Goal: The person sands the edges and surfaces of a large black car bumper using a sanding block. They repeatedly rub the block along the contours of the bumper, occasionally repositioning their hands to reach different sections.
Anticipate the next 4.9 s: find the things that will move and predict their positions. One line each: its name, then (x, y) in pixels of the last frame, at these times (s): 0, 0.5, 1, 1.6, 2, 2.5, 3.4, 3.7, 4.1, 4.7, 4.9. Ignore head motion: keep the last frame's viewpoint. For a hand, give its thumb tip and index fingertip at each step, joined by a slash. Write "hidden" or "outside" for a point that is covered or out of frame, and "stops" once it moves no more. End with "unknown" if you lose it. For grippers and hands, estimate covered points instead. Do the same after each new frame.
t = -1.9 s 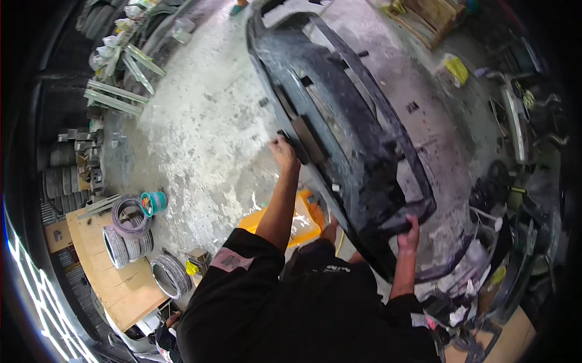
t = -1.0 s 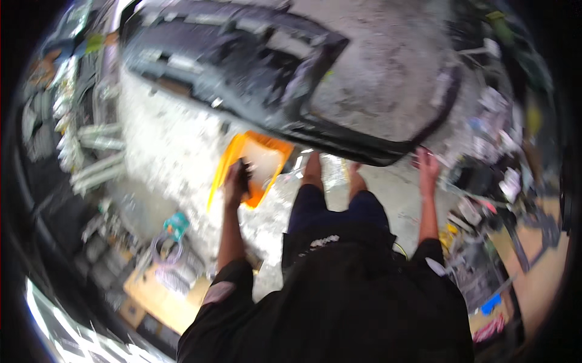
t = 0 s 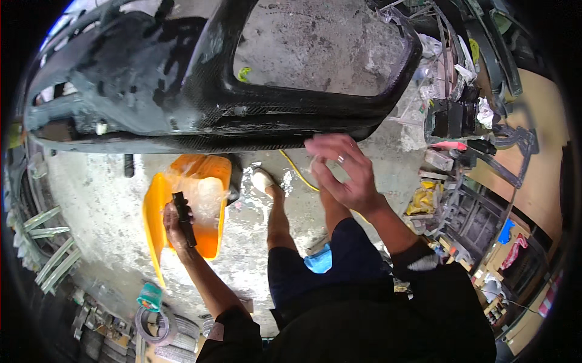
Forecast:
black sanding block: (184, 219) (353, 105) (223, 220) (254, 251) (219, 268) (195, 235) (205, 253) (198, 246) stops
small white soap-like piece: (101, 128) (101, 128) (101, 128) (101, 128) (233, 91) (381, 95) (353, 93) hidden hidden hidden hidden
left hand: (169, 206)/(177, 199) (361, 112)/(353, 106) (232, 220)/(227, 209) (257, 245)/(252, 250) (222, 262)/(219, 265) (197, 231)/(193, 232) (209, 247)/(205, 249) (203, 240)/(200, 241) (208, 240)/(205, 241) stops
right hand: (318, 165)/(312, 153) (377, 142)/(369, 125) (396, 117)/(397, 96) (121, 131)/(99, 133) (112, 134)/(112, 130) (382, 98)/(381, 89) (354, 98)/(354, 92) (363, 96)/(364, 94) (354, 94)/(357, 92) (299, 91)/(305, 89) (340, 94)/(347, 92)

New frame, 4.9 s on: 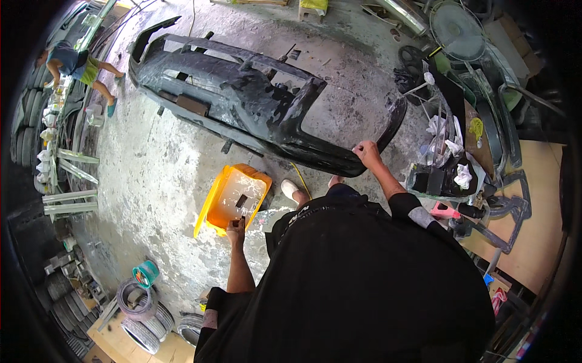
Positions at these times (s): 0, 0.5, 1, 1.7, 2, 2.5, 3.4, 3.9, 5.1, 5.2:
black sanding block: (236, 223) (231, 233) (256, 256) (303, 144) (313, 139) (377, 159) (383, 158) (333, 155) (334, 147) (356, 154)
small white soap-like piece: hidden (267, 115) (232, 118) (232, 118) hidden hidden hidden hidden hidden hidden
left hand: (243, 220)/(240, 221) (235, 227)/(233, 229) (256, 250)/(255, 253) (310, 147)/(306, 140) (319, 138)/(315, 137) (371, 143)/(374, 144) (383, 145)/(387, 140) (342, 154)/(332, 150) (340, 149)/(335, 147) (359, 155)/(355, 152)
right hand: (349, 149)/(354, 149) (264, 116)/(266, 113) (254, 136)/(244, 125) (373, 160)/(377, 147) (373, 147)/(374, 134) (383, 139)/(375, 134) (389, 142)/(382, 131) (372, 150)/(364, 128) (374, 152)/(375, 142) (373, 151)/(374, 142)

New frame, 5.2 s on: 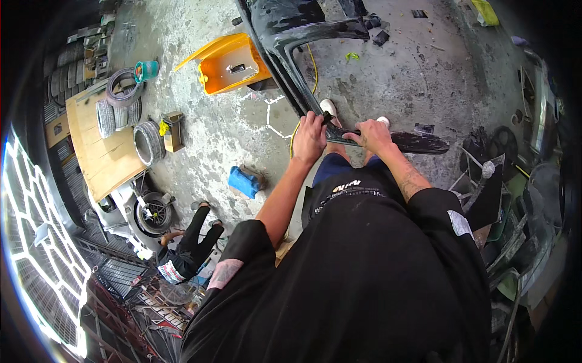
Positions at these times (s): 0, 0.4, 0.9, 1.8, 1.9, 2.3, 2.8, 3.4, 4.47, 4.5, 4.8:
black sanding block: (323, 120) (317, 106) (334, 131) (325, 122) (322, 109) (315, 94) (322, 120) (323, 117) (327, 122) (324, 115) (330, 123)
left hand: (324, 123)/(322, 117) (320, 113)/(318, 107) (338, 137)/(334, 131) (327, 129)/(325, 121) (323, 115)/(322, 108) (317, 101)/(316, 95) (324, 126)/(323, 118) (325, 123)/(323, 117) (317, 114)/(319, 108) (322, 122)/(326, 116) (326, 130)/(328, 122)

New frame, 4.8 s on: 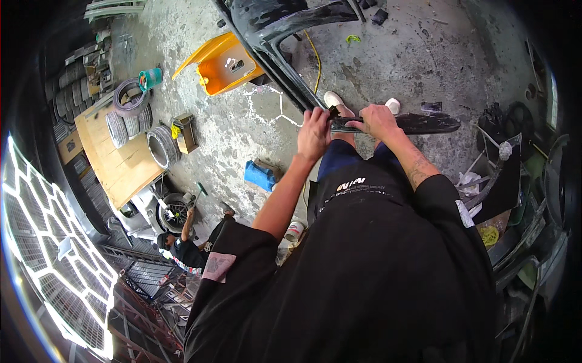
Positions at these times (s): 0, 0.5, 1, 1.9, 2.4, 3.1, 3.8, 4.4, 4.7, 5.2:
black sanding block: (330, 113) (301, 74) (331, 111) (316, 109) (323, 91) (316, 101) (272, 91) (248, 80) (219, 92) (214, 63)
left hand: (327, 120)/(327, 113) (306, 92)/(308, 84) (334, 119)/(332, 111) (319, 116)/(313, 109) (325, 100)/(323, 94) (320, 105)/(319, 99) (276, 96)/(271, 91) (248, 86)/(249, 80) (220, 97)/(220, 93) (214, 60)/(218, 58)
right hand: (348, 128)/(366, 121) (346, 128)/(363, 121) (347, 127)/(364, 119) (351, 127)/(369, 120) (347, 127)/(366, 121) (348, 126)/(365, 118) (344, 124)/(353, 112) (308, 146)/(327, 123) (304, 132)/(309, 123) (277, 115)/(281, 114)

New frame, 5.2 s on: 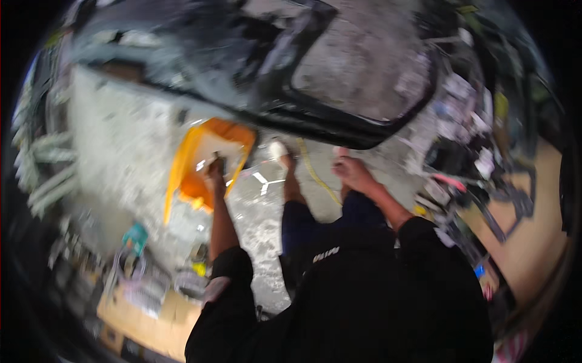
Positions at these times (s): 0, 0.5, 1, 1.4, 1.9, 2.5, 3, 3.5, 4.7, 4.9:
black sanding block: (216, 163) (238, 166) (327, 164) (388, 126) (405, 118) (399, 132) (358, 108) (378, 122) (333, 106) (373, 125)
left hand: (215, 161)/(217, 157) (231, 142)/(235, 142) (321, 170)/(329, 164) (388, 134)/(392, 118) (404, 128)/(405, 123) (400, 141)/(398, 139) (363, 118)/(356, 105) (367, 136)/(372, 120) (339, 109)/(334, 109) (374, 135)/(371, 126)
right hand: (333, 172)/(335, 167) (298, 154)/(303, 153) (324, 154)/(325, 156) (416, 143)/(419, 134) (423, 91)/(427, 97) (423, 89)/(427, 98) (421, 88)/(423, 95) (425, 88)/(428, 94) (390, 141)/(400, 123) (393, 139)/(401, 122)

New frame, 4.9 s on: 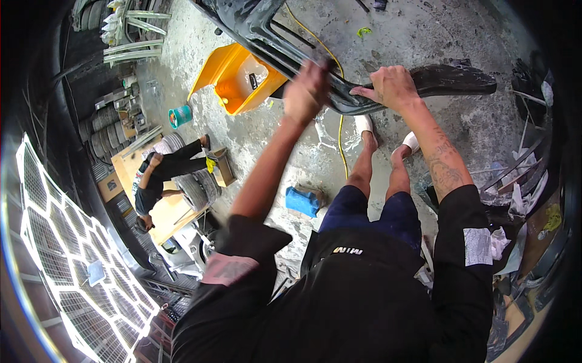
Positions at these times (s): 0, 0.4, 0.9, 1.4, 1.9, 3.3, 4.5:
black sanding block: (326, 67) (288, 44) (341, 75) (279, 30) (316, 54) (299, 50) (273, 33)
left hand: (324, 77)/(321, 67) (303, 61)/(302, 54) (337, 82)/(335, 77) (285, 40)/(284, 35) (309, 67)/(314, 57) (298, 61)/(296, 54) (277, 47)/(275, 39)

